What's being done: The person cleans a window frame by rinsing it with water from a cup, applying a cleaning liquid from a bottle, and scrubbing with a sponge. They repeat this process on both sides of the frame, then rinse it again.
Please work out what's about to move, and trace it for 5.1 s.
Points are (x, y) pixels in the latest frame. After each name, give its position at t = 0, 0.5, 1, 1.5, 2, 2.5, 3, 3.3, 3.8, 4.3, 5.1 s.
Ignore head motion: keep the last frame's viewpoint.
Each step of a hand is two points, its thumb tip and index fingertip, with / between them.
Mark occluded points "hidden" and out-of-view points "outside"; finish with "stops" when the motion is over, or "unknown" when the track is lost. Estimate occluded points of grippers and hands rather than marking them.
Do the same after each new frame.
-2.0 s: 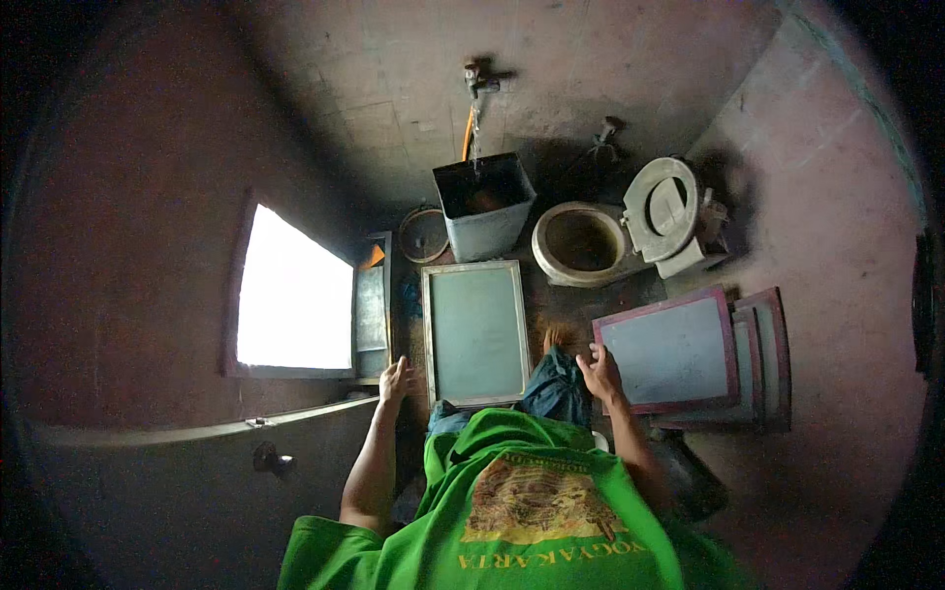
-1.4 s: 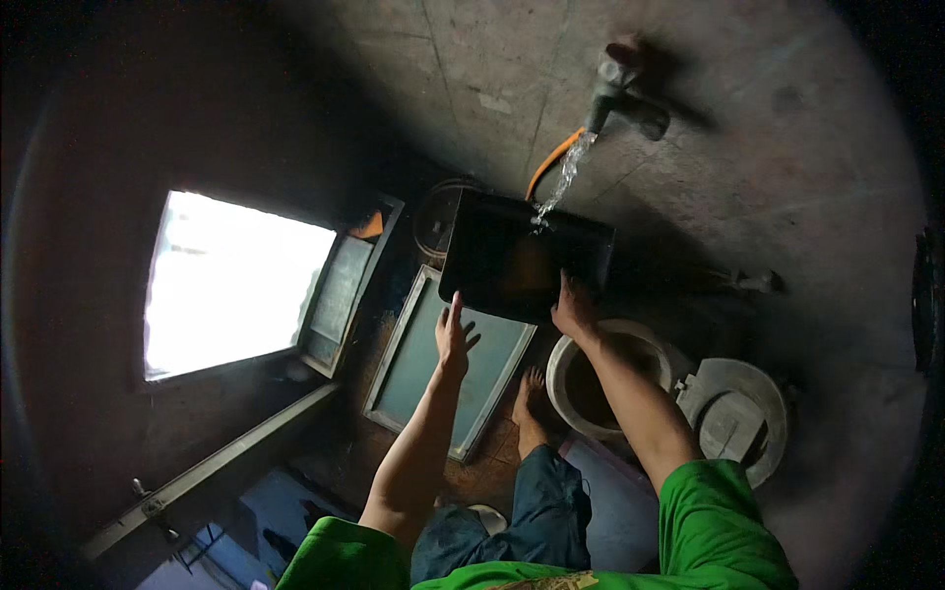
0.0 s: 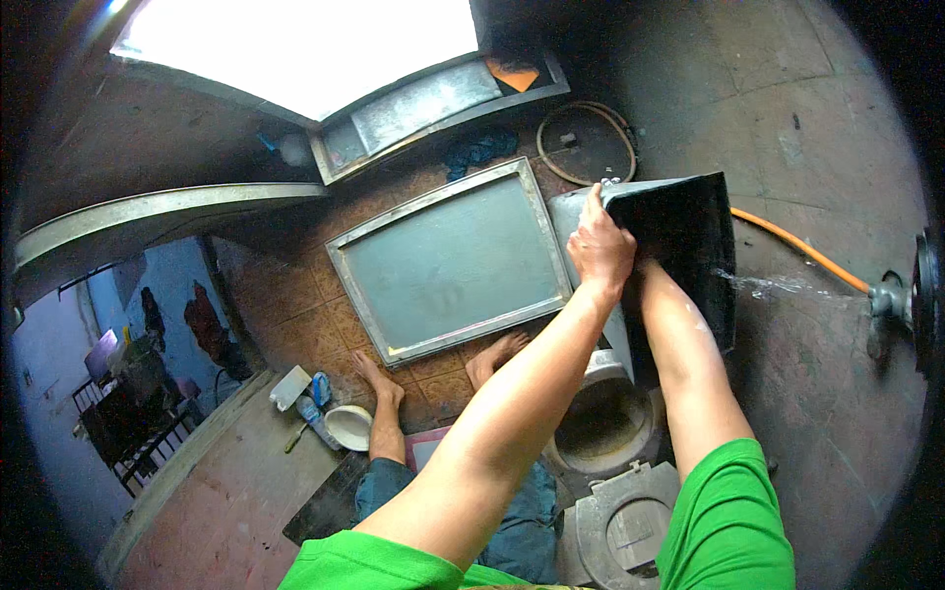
metal-framed mesh screen: (447, 263) (447, 263) (447, 263) (447, 263) (447, 263) (450, 266) (439, 267) (430, 283) (434, 277) (378, 367) (320, 405)
orange plastic water dipper: hidden hidden (658, 284) (619, 350) (667, 297) (671, 297) (675, 297) (677, 298) (614, 440) outside (213, 529)
left hand: (611, 227)/(595, 186) (605, 228)/(588, 186) (581, 233)/(568, 234) (507, 288)/(511, 293) (378, 376)/(365, 373) (383, 330)/(364, 331) (371, 335)/(349, 331) (371, 359)/(351, 354) (384, 365)/(363, 355) (327, 484)/(300, 453) (319, 482)/(325, 470)
right hand: (608, 226)/(614, 211) (622, 264)/(632, 252) (637, 323)/(660, 296) (600, 389)/(659, 362) (662, 334)/(670, 281) (669, 288)/(671, 283) (678, 287)/(670, 287) (696, 333)/(689, 332) (640, 487)/(671, 429) outside/(680, 557) (348, 513)/(247, 488)

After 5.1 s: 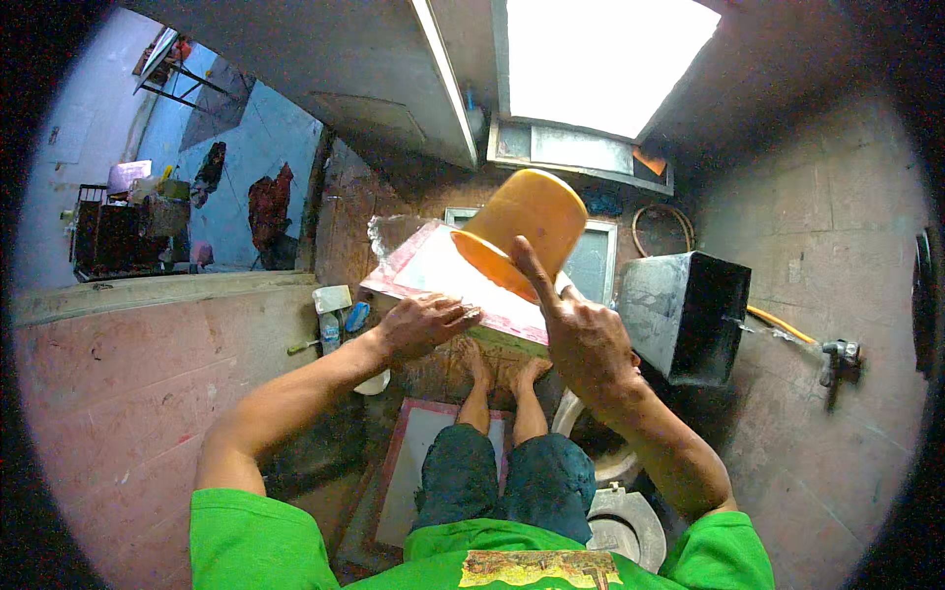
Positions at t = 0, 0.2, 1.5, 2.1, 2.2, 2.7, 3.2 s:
metal-framed mesh screen: (458, 283) (482, 290) (399, 131) (413, 113) (393, 113) (399, 117) (399, 117)
metal-framed mesh screen: (586, 263) (586, 263) (586, 263) (586, 263) (586, 263) (586, 263) (524, 271)
orange plastic water dipper: (521, 233) (620, 239) hidden (708, 338) (700, 321) (640, 323) (527, 309)
left hand: (454, 326)/(477, 314) (422, 319)/(446, 305) (313, 119)/(312, 104) (341, 84)/(335, 70) (327, 97)/(313, 85) (442, 300)/(431, 299) (449, 295)/(432, 289)
right hand: (550, 318)/(530, 242) (632, 315)/(633, 260) (666, 341)/(677, 338) (698, 348)/(689, 352) (700, 342)/(696, 352) (644, 363)/(660, 349) (525, 337)/(554, 315)

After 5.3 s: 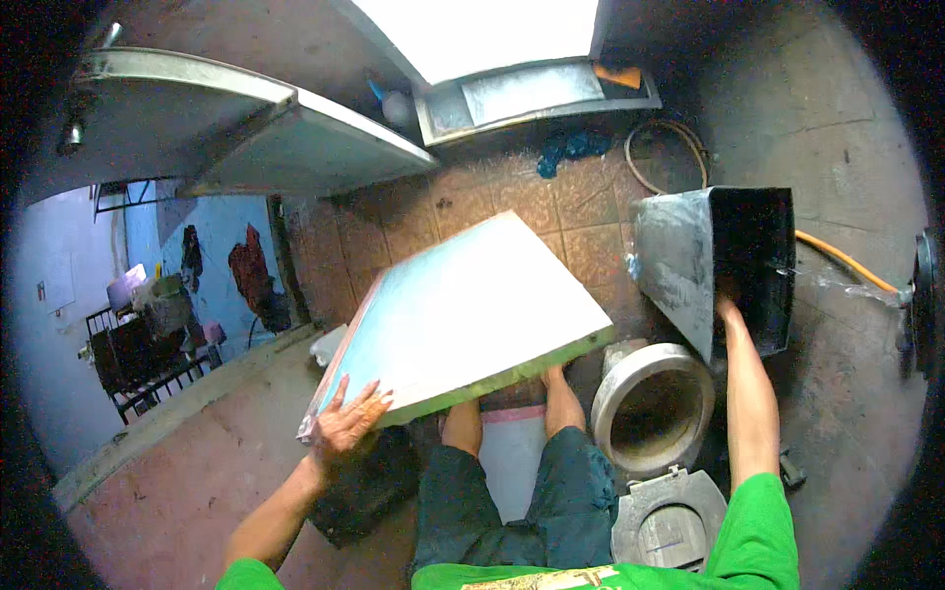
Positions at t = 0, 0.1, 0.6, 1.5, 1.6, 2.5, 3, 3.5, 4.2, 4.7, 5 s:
metal-framed mesh screen: (465, 322) (471, 316) (482, 322) (465, 325) (466, 325) (466, 347) (527, 289) (432, 238) (455, 333) (467, 310) (471, 280)
orange plastic water dipper: hidden hidden (747, 272) (519, 363) (518, 364) (740, 278) (740, 278) hidden hidden hidden hidden
left hand: (378, 417)/(384, 398) (408, 424)/(422, 410) (465, 416)/(480, 394) (472, 434)/(483, 379) (473, 430)/(485, 378) (462, 413)/(472, 394) (416, 300)/(398, 266) (429, 371)/(397, 342) (345, 215)/(340, 193) (384, 215)/(379, 197) (384, 210)/(388, 190)
right hand: (713, 310)/(722, 280) (708, 297)/(718, 275) (753, 309)/(752, 297) (550, 430)/(516, 384) (553, 435)/(512, 391) (767, 310)/(762, 297) (523, 393)/(518, 395) (499, 380)/(503, 383) (445, 372)/(471, 385) (466, 359)/(480, 371) (463, 339)/(477, 354)

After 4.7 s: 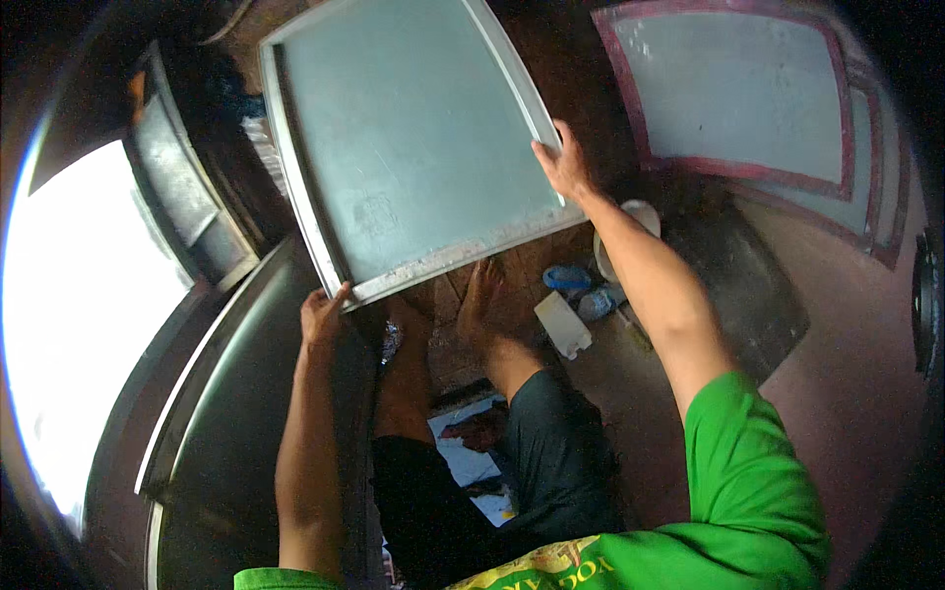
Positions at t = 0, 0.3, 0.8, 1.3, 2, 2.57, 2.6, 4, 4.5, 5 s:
metal-framed mesh screen: (413, 140) (386, 145) (388, 113) (384, 112) (400, 142) (386, 149) (387, 149) (399, 143) (402, 139) (406, 138)
white plastic jug of cleaning liquid: (563, 324) (563, 324) (563, 324) (563, 324) (609, 340) (606, 269) (603, 263) (490, 185) (546, 212) (560, 270)
left hand: (346, 283)/(334, 291) (351, 282)/(332, 281) (330, 265)/(308, 268) (324, 243)/(301, 233) (307, 236)/(310, 245) (308, 260)/(317, 269) (309, 261)/(317, 270) (332, 240)/(351, 253) (332, 238)/(350, 252) (320, 248)/(339, 252)
right hand: (530, 141)/(549, 122) (507, 151)/(529, 131) (492, 343)/(497, 339) (470, 290)/(477, 282) (504, 325)/(524, 319) (608, 302)/(640, 289) (605, 296)/(640, 281) (462, 220)/(466, 158) (545, 205)/(493, 194) (603, 274)/(533, 249)

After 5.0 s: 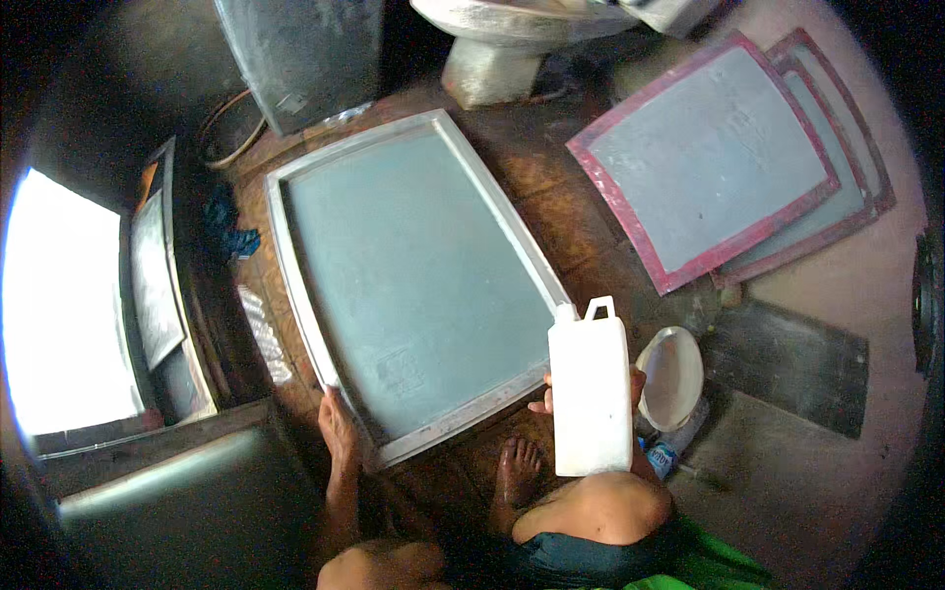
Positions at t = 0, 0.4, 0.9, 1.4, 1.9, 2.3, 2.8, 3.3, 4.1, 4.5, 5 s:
white plastic jug of cleaning liquid: (589, 389) (592, 386) (524, 375) (490, 311) (486, 193) (635, 293) (532, 250) (509, 262) (539, 237) (539, 237) (527, 200)
left hand: (326, 389)/(347, 400) (326, 385)/(347, 399) (334, 384)/(353, 399) stops
right hand: (636, 362)/(557, 358) (643, 391)/(586, 340) (504, 376)/(520, 320) (439, 339)/(432, 291) (433, 200)/(438, 166) (575, 282)/(575, 224) (469, 268)/(469, 210) (457, 280)/(447, 230) (498, 224)/(504, 178) (491, 229)/(489, 193) (485, 195)/(488, 161)

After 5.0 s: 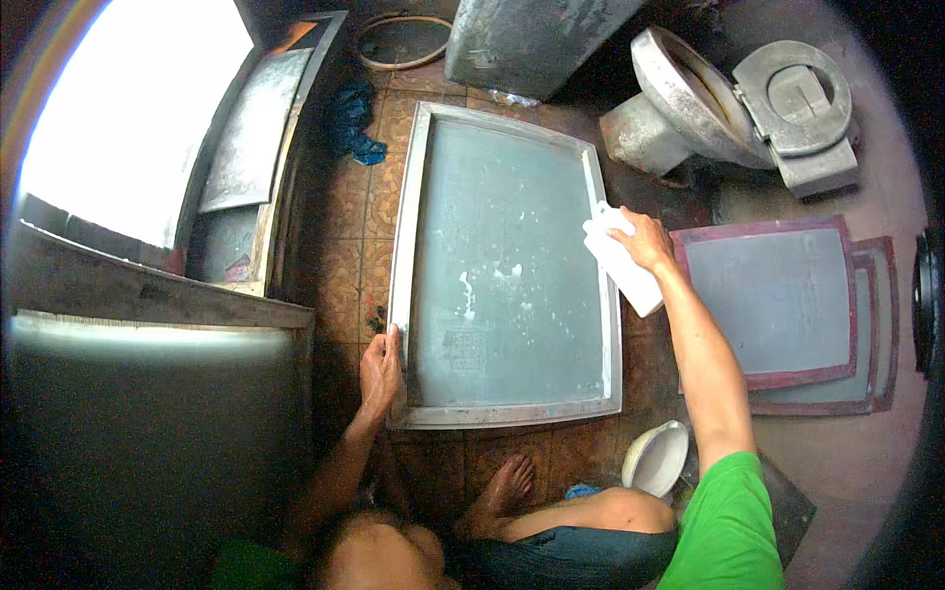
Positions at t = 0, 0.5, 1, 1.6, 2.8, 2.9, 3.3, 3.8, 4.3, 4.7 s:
white plastic jug of cleaning liquid: (626, 260) (657, 319) (680, 363) (608, 321) (651, 251) (605, 218) (610, 176) (629, 186) (655, 290) (653, 373)
right hand: (606, 239)/(618, 212) (667, 312)/(696, 281) (679, 383)/(724, 354) (581, 329)/(586, 281) (610, 226)/(620, 197) (568, 206)/(578, 187) (568, 157)/(577, 140) (598, 172)/(605, 155) (632, 275)/(638, 232) (624, 363)/(639, 314)

